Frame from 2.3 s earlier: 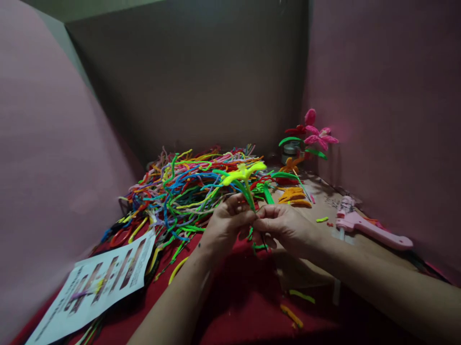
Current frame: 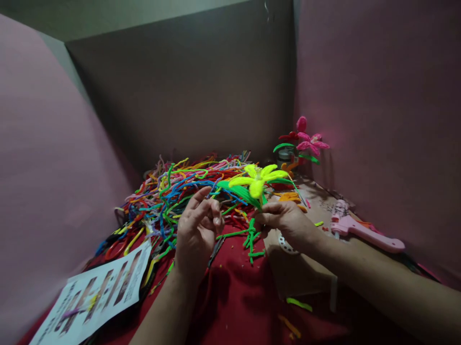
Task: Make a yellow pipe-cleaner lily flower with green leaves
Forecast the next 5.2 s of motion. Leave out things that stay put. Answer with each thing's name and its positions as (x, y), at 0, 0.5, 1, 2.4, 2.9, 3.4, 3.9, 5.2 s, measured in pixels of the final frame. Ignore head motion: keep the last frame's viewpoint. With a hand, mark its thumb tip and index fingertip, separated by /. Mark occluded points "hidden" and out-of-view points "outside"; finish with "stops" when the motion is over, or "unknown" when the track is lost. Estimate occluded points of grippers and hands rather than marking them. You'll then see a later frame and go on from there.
yellow pipe-cleaner lily with green leaf: (257, 182) (247, 229) (258, 230) (265, 213) (263, 216) (268, 220) (267, 215) (258, 199)
left hand: (209, 204)/(212, 192) (254, 224)/(250, 231) (219, 204)/(222, 207) (280, 242)/(298, 250) (250, 255)/(251, 268) (291, 250)/(298, 250) (299, 261)/(298, 262) (232, 205)/(222, 186)
right hand: (254, 217)/(257, 225) (252, 234)/(249, 239) (252, 243)/(249, 244) unknown

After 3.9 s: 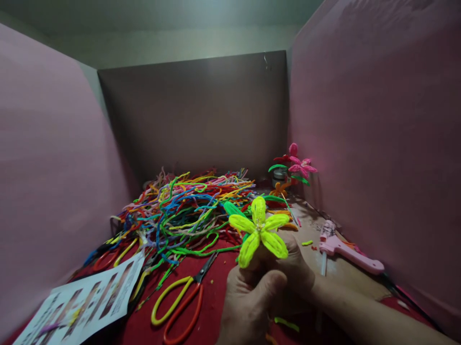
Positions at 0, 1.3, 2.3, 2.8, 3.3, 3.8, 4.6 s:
yellow pipe-cleaner lily with green leaf: (259, 230) (252, 216) (249, 217) (237, 214) (228, 210) (238, 207) (238, 207)
left hand: (283, 272)/(284, 275) (228, 219)/(220, 201) (230, 231)/(231, 228) (249, 239)/(242, 255) (250, 240)/(247, 253) (256, 246)/(252, 256) (257, 250)/(256, 255)
right hand: (253, 251)/(253, 256) (252, 245)/(255, 259) (248, 249)/(249, 260) (248, 248)/(250, 265) (248, 256)/(252, 264) (248, 260)/(249, 265) (249, 264)/(249, 263)

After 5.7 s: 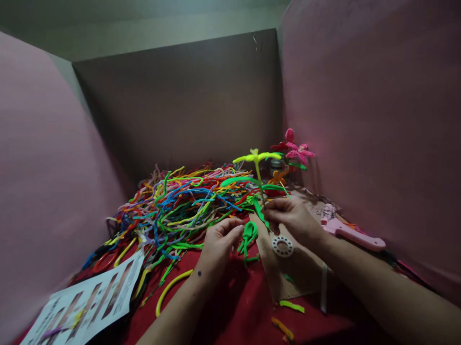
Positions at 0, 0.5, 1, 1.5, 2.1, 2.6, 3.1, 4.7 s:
yellow pipe-cleaner lily with green leaf: (256, 165) (266, 168) (270, 176) (272, 178) stops
red and yellow handled scissors: (175, 287) (175, 287) (175, 287) (175, 287) (175, 287) (195, 287) (197, 275) (185, 283)
left hand: (246, 227)/(247, 227) (247, 231)/(247, 233) (249, 233)/(250, 236) (251, 234)/(252, 237) (218, 229)/(222, 232) (187, 293)/(195, 281) (191, 276)/(194, 272) outside/(48, 341)
right hand: (264, 213)/(265, 217) (284, 197)/(281, 200) (293, 200)/(288, 202) (294, 197)/(289, 196) (285, 202)/(282, 202) (278, 208)/(276, 210) (270, 217)/(268, 216) unknown

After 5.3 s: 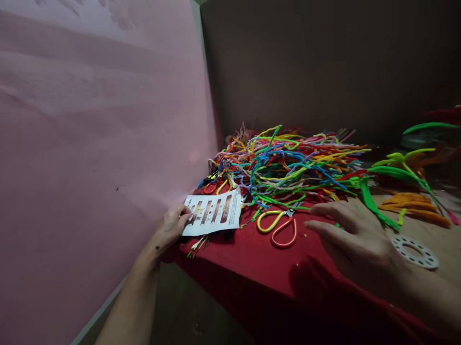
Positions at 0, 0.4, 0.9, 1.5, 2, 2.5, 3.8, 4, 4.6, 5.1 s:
bunch of purple and yellow stamens: (196, 214) (196, 208) (202, 206) (296, 201) (351, 192) (364, 185) (368, 190) (367, 191) (361, 198) (352, 209)
left hand: (191, 215)/(190, 218) (192, 210)/(192, 213) (197, 207)/(199, 209) (298, 204)/(287, 203) (367, 204)/(349, 202) (372, 191)/(362, 192) (288, 197)/(286, 202) (271, 212)/(269, 213) (274, 202)/(272, 204) (275, 219)/(276, 224)
right hand: (324, 228)/(307, 226) (311, 226)/(297, 228) (317, 228)/(304, 229) (313, 225)/(302, 215) (364, 199)/(355, 202) (376, 192)/(369, 195) (377, 184)/(377, 188) (376, 186)/(376, 191) (371, 197)/(370, 200) (359, 208)/(360, 210)

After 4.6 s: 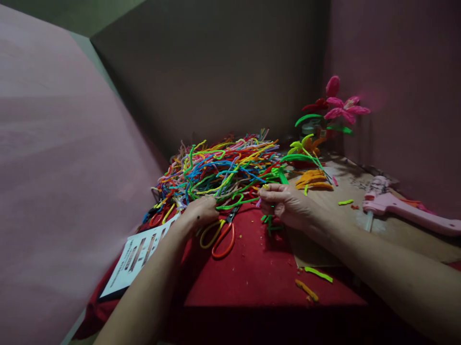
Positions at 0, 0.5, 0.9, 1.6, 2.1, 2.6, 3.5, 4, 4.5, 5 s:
bunch of purple and yellow stamens: (262, 196) (258, 207) (259, 200) (264, 193) (269, 193) (270, 187) (272, 184) (275, 185) stops
thin green stem wire: hidden hidden (239, 206) (255, 198) (257, 212) (248, 197) (250, 183) (251, 184) (254, 200) (248, 205)
left hand: (215, 216)/(215, 217) (209, 236)/(213, 239) (240, 216)/(241, 214) (264, 200)/(259, 207) (261, 205)/(262, 212) (255, 198)/(256, 190) (234, 186)/(231, 188) (244, 190)/(243, 191) (249, 205)/(249, 211) (253, 218)/(252, 225)
right hand: (260, 196)/(265, 196) (254, 208)/(260, 207) (256, 201)/(260, 201) (260, 195)/(265, 196) (265, 189)/(271, 187) (267, 186)/(273, 183) (268, 181)/(274, 182) (267, 180)/(267, 181) (261, 185)/(264, 191) (263, 187)/(262, 189)

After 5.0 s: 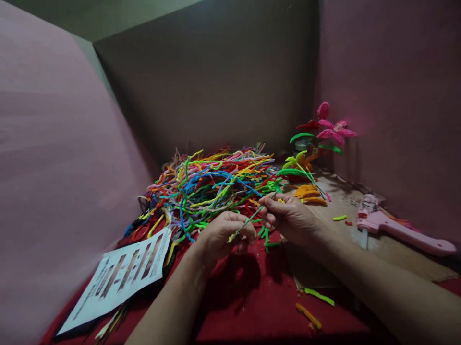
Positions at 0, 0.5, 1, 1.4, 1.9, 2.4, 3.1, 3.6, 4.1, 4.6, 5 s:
bunch of purple and yellow stamens: (279, 201) (280, 201) (285, 199) (283, 196) (290, 195) (282, 203) (281, 203) (288, 195) (284, 201) (284, 203) (288, 193)
thin green stem wire: (248, 220) (255, 218) (264, 210) (255, 206) (258, 203) (259, 216) (262, 215) (268, 204) (265, 211) (267, 208) (273, 200)
left hand: (253, 234)/(252, 242) (254, 223)/(249, 229) (256, 224)/(261, 227) (240, 208)/(236, 205) (245, 211)/(248, 214) (258, 224)/(257, 230) (257, 236)/(255, 240) (253, 214)/(254, 222) (257, 230)/(261, 235) (259, 231)/(251, 236) (253, 225)/(251, 231)
right hand: (264, 201)/(262, 203) (262, 201)/(264, 206) (266, 195)/(275, 201) (272, 191)/(278, 194) (272, 190)/(277, 193) (263, 199)/(270, 208) (262, 203)/(270, 212) (269, 193)/(277, 201) (263, 199)/(274, 209) (264, 201)/(271, 210) (271, 193)/(276, 199)

